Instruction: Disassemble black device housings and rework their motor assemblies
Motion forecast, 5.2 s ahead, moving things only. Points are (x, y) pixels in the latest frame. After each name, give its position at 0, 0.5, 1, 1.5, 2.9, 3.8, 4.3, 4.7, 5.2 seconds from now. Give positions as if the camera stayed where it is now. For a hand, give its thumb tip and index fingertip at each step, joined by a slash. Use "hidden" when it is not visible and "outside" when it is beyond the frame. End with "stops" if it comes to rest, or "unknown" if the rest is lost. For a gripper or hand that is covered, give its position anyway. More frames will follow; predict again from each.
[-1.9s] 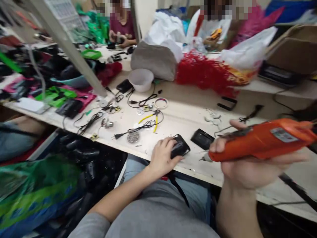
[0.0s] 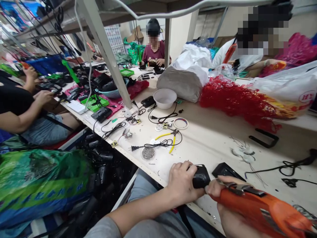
orange electric screwdriver: hidden hidden hidden hidden (205, 171) hidden hidden outside outside
black device housing with motor: (199, 177) (197, 178) (197, 180) (201, 179) (184, 176) (185, 174) (190, 173) (191, 173) (187, 172)
black housing cover: (200, 175) (197, 176) (198, 178) (202, 178) (185, 174) (186, 172) (191, 171) (192, 171) (188, 170)
left hand: (205, 189)/(196, 174) (202, 187)/(194, 167) (203, 188)/(196, 166) (206, 193)/(201, 169) (188, 188)/(181, 168) (186, 181)/(182, 169) (189, 186)/(181, 170) (189, 187)/(182, 167) (188, 184)/(183, 164)
right hand: outside/(224, 184) outside/(228, 155) (266, 206)/(212, 159) outside/(224, 160) (277, 225)/(201, 158) unknown

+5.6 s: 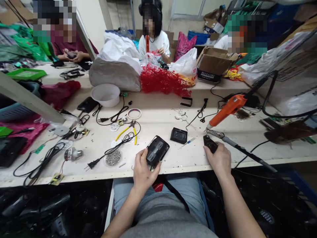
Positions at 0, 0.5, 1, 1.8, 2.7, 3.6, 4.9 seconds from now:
orange electric screwdriver: (227, 111) (227, 111) (249, 109) hidden (222, 110) stops
black teardrop-shaped plate: (210, 143) (222, 143) (223, 143) (222, 142) (222, 144) stops
left hand: (158, 161)/(148, 149) (158, 160)/(148, 148) (159, 160)/(147, 147) (229, 163)/(226, 150) (162, 168)/(145, 148) (154, 165)/(144, 150) (154, 165)/(144, 152)
right hand: (206, 146)/(216, 143) (218, 145)/(229, 143) (229, 118)/(258, 109) unknown

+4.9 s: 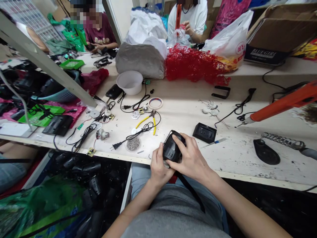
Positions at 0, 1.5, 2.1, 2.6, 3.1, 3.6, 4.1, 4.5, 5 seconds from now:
black device housing with motor: (173, 148) (170, 147) (170, 148) (171, 148) (171, 148) (172, 149) (176, 150) (179, 153) (177, 150)
black housing cover: (173, 146) (187, 108) (193, 108) stops
small clear plastic lens: hidden (181, 126) (180, 127) (179, 126) (179, 134) (177, 135) hidden hidden hidden
left hand: (171, 158)/(161, 143) (175, 157)/(162, 142) (175, 157)/(164, 143) (174, 156)/(165, 144) (175, 157)/(164, 144) (175, 157)/(165, 144) (177, 160)/(164, 145) stops
right hand: (169, 157)/(172, 136) (182, 116)/(187, 102) (178, 131)/(182, 125) (179, 128)/(178, 123) (184, 133)/(181, 132) (182, 134)/(180, 136) (174, 131)/(177, 135) (161, 125)/(163, 130) (164, 124)/(165, 128)

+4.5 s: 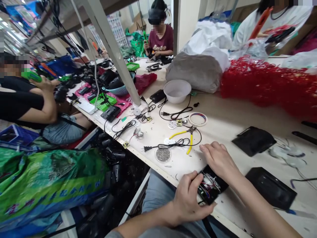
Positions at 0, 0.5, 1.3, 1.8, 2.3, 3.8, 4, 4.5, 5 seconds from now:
black device housing with motor: (210, 186) (210, 184) (210, 184) (210, 180) (212, 182) (221, 177) (227, 189) (227, 186) (215, 183)
small clear plastic lens: hidden hidden (224, 175) (221, 170) (215, 167) (218, 161) (222, 169) (222, 168) hidden
black power cord with plug: hidden hidden hidden hidden (229, 226) (232, 219) (239, 229) (216, 219) (219, 235)
left hand: (213, 202)/(202, 175) (211, 198)/(201, 174) (210, 198)/(196, 170) (211, 199)/(197, 168) (209, 201)/(209, 189) (213, 182)/(206, 173) (221, 200)/(224, 196) (221, 203)/(229, 198) (209, 188)/(218, 181)
right hand: (201, 145)/(199, 151) (207, 147)/(205, 152) (202, 223)/(196, 218) (189, 203)/(180, 203) (223, 228)/(209, 217) (224, 219)/(208, 209) (231, 221)/(215, 212) (210, 225)/(207, 218) outside

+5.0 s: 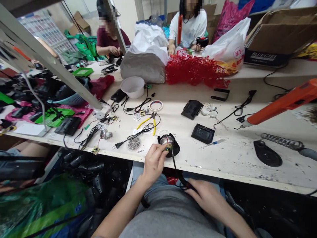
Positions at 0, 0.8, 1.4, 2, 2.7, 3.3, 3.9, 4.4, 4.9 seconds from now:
black power cord with plug: (182, 180) (225, 162) stops
left hand: (166, 151)/(170, 143) (163, 155)/(168, 148) (162, 156)/(166, 152) (162, 154)/(161, 155) (163, 153)/(162, 155) (163, 153)/(163, 156) (163, 152)/(163, 154) (164, 149)/(164, 150) (166, 149)/(165, 149)
right hand: (185, 185)/(185, 187) (176, 156)/(173, 140) (170, 140)/(169, 142) (169, 143)/(170, 145) (170, 143)/(172, 145) (171, 142)/(170, 145) (176, 141)/(171, 145) (175, 139)/(171, 142) (176, 139)/(171, 142)

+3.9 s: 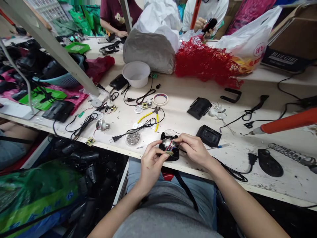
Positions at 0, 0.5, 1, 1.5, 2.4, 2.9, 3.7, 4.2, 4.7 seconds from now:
black device housing with motor: (169, 147) (171, 147) (172, 146) (174, 146) (169, 142) stops
black power cord with plug: (236, 175) (236, 175) (236, 175) (236, 175) (236, 175) (239, 171) (230, 170) (225, 171) (224, 176)
left hand: (166, 153)/(166, 155) (169, 149)/(167, 151) (171, 150)/(169, 150) (173, 154)/(170, 157) (172, 156)/(174, 149) (173, 154)/(176, 149) (175, 154)/(174, 151) stops
right hand: (181, 141)/(175, 145) (180, 139)/(175, 142) (182, 139)/(176, 142) (182, 142)/(177, 144) (181, 146)/(172, 143) (194, 152)/(192, 151) (185, 147)/(184, 153) (187, 151)/(181, 153) (184, 153)/(178, 153)

